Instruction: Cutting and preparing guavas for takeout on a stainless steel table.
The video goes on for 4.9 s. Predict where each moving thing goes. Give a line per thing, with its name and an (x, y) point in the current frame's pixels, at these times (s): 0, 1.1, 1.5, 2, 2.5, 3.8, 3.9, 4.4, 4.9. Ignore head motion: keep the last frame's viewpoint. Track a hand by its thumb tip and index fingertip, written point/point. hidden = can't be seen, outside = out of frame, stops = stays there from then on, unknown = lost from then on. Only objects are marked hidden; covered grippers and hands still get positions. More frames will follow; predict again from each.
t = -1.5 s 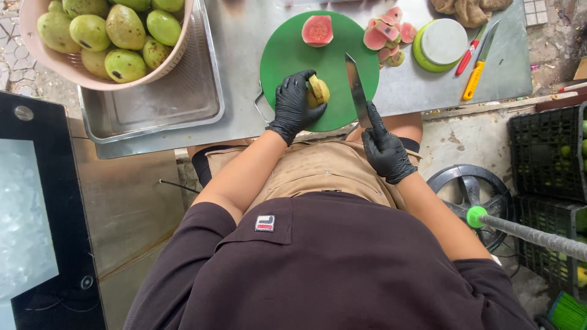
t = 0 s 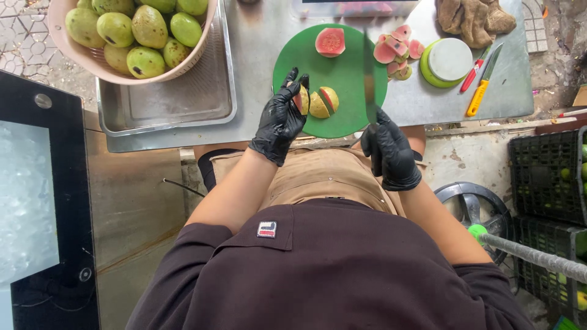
large kitchen knife: (370, 81) (296, 125) (300, 120) (305, 119) (304, 131) (394, 36) (406, 26) (423, 35) (445, 54)
sliced guava half: (314, 102) (322, 105) (325, 105) (331, 110) (330, 114) (325, 100) (325, 98) (325, 99) (319, 102)
long guava peel strip: hidden hidden hidden (332, 127) (335, 137) (383, 72) (398, 54) (396, 66) (390, 87)
left hand: (295, 86)/(294, 68) (311, 86)/(321, 78) (313, 90)/(324, 79) (319, 95)/(332, 78) (323, 99)/(343, 85) (320, 97)/(331, 76) (317, 95)/(325, 72) (324, 91)/(330, 77) (307, 97)/(321, 92)
right hand: (378, 128)/(370, 104) (329, 145)/(327, 116) (336, 146)/(335, 105) (340, 147)/(340, 110) (343, 154)/(343, 108) (397, 80)/(398, 51) (408, 64)/(413, 40) (415, 66)/(403, 43) (430, 75)/(443, 46)

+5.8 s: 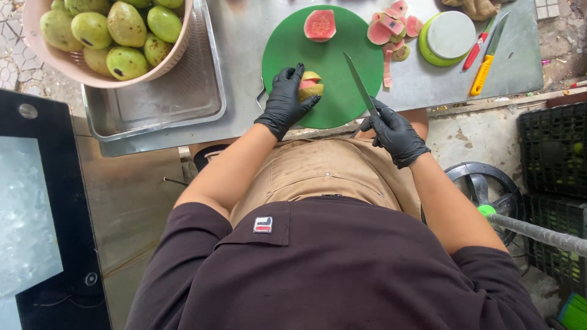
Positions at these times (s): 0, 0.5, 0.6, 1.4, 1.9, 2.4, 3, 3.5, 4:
large kitchen knife: (361, 87) (334, 93) (335, 92) (352, 89) (367, 75) (308, 100) (313, 88) (311, 86) outside
sliced guava half: (310, 87) (310, 87) (311, 87) (316, 90) (307, 83) (327, 72) (345, 79) (340, 85) (301, 84)
left hand: (314, 101)/(300, 63) (300, 102)/(297, 75) (299, 107)/(300, 75) (316, 104)/(315, 71) (301, 41)/(306, 45) (313, 48)/(323, 59) (322, 73)/(329, 58) (333, 78)/(334, 55) (298, 54)/(294, 55)
right hand: (370, 118)/(369, 94) (344, 119)/(342, 90) (346, 119)/(343, 89) (363, 116)/(364, 88) (376, 115)/(379, 88) (342, 126)/(345, 92) (347, 118)/(361, 71) (353, 120)/(355, 86) (398, 43)/(403, 17)

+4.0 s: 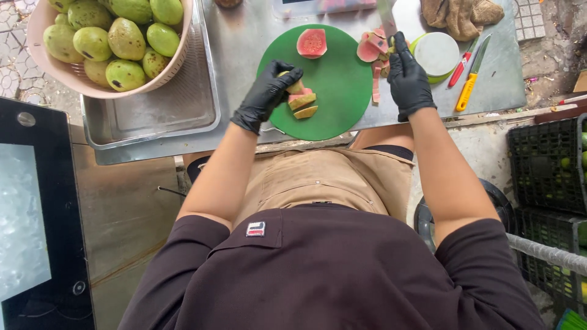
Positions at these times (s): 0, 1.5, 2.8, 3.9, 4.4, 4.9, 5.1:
large kitchen knife: (386, 16) (345, 91) (339, 107) (313, 103) (319, 97) (307, 104) (309, 100)
sliced guava half: (299, 96) (306, 102) (301, 96) (308, 101) stops
left hand: (296, 68)/(292, 69) (306, 124)/(303, 78) (279, 117)/(279, 85) (307, 117)/(300, 91) (306, 116)/(295, 91) (308, 116)/(295, 100) (307, 116)/(295, 100)
right hand: (392, 58)/(396, 35) (356, 134)/(360, 108) (358, 136)/(353, 107) (333, 137)/(323, 107) (335, 128)/(326, 97) (331, 136)/(320, 106) (333, 130)/(323, 100)

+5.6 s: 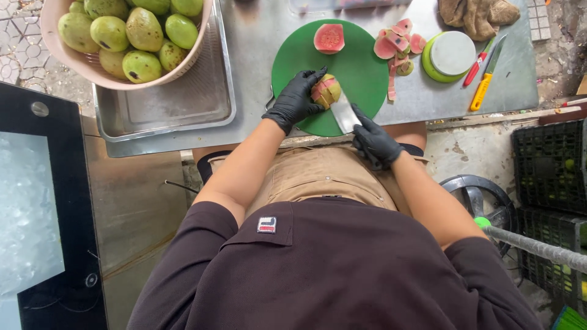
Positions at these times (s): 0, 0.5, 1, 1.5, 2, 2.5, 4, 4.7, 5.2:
large kitchen knife: (344, 112) (360, 64) outside (404, 72) (428, 94) (409, 103) (336, 87) (326, 86) (322, 90)
sliced guava half: (326, 91) (349, 25) hidden hidden hidden hidden hidden hidden hidden
pink-fleshed guava half: (329, 39) (329, 39) (332, 39) (333, 52) (347, 51) (335, 53) (320, 86) stops
left hand: (322, 111)/(324, 67) (342, 50)/(344, 1) (336, 59)/(324, 22) (288, 83)/(286, 62) (351, 63)/(357, 26) (337, 64)/(343, 40) (319, 101)/(310, 74) (319, 102)/(309, 75) (315, 100)/(304, 81)
right hand: (355, 127)/(353, 106) (369, 74)/(368, 45) (413, 20)/outside (403, 112)/(412, 87) (421, 130)/(432, 106) (407, 139)/(415, 112) (356, 113)/(346, 87) (348, 116)/(336, 89) (346, 120)/(333, 91)

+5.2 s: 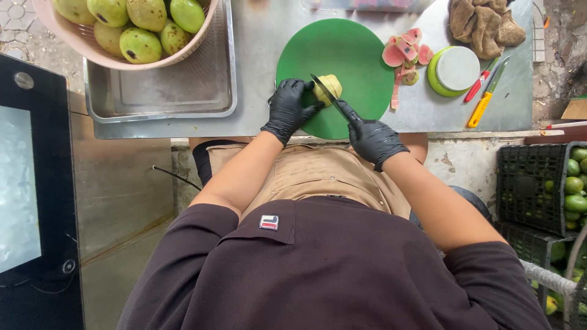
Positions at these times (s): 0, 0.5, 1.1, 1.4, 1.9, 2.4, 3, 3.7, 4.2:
large kitchen knife: (329, 95) (349, 82) (362, 93) (355, 93) (355, 91) (345, 93) (346, 97) (343, 103) (342, 103)
pink-fleshed guava half: (327, 89) (324, 86) (335, 93) stops
left hand: (320, 104)/(310, 83) (319, 97)/(314, 70) (329, 109)/(335, 72) (322, 105)/(335, 78) (322, 104)/(331, 79) (333, 110)/(327, 91) (332, 107)/(326, 86) (330, 108)/(323, 91) (329, 107)/(318, 92)
right hand: (351, 128)/(340, 97) (362, 124)/(362, 91) (371, 125)/(372, 96) (365, 126)/(363, 97) (366, 125)/(364, 96) (358, 131)/(354, 100) (359, 130)/(354, 97) (357, 134)/(352, 101) (365, 139)/(354, 112)

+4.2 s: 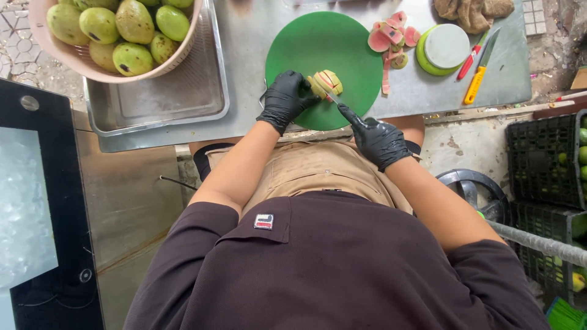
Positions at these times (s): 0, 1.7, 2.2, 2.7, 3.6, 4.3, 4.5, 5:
large kitchen knife: (330, 96) (379, 83) (390, 97) (363, 77) (344, 82) (356, 83) (355, 80) (345, 80)
whole green guava: hidden hidden outside (332, 66) (323, 67) (320, 64) stops
right hand: (357, 130)/(342, 104) (398, 114)/(392, 92) (407, 130)/(403, 105) (373, 119)/(377, 85) (360, 115)/(354, 84) (368, 112)/(366, 79) (366, 110)/(365, 77) (359, 114)/(354, 83)

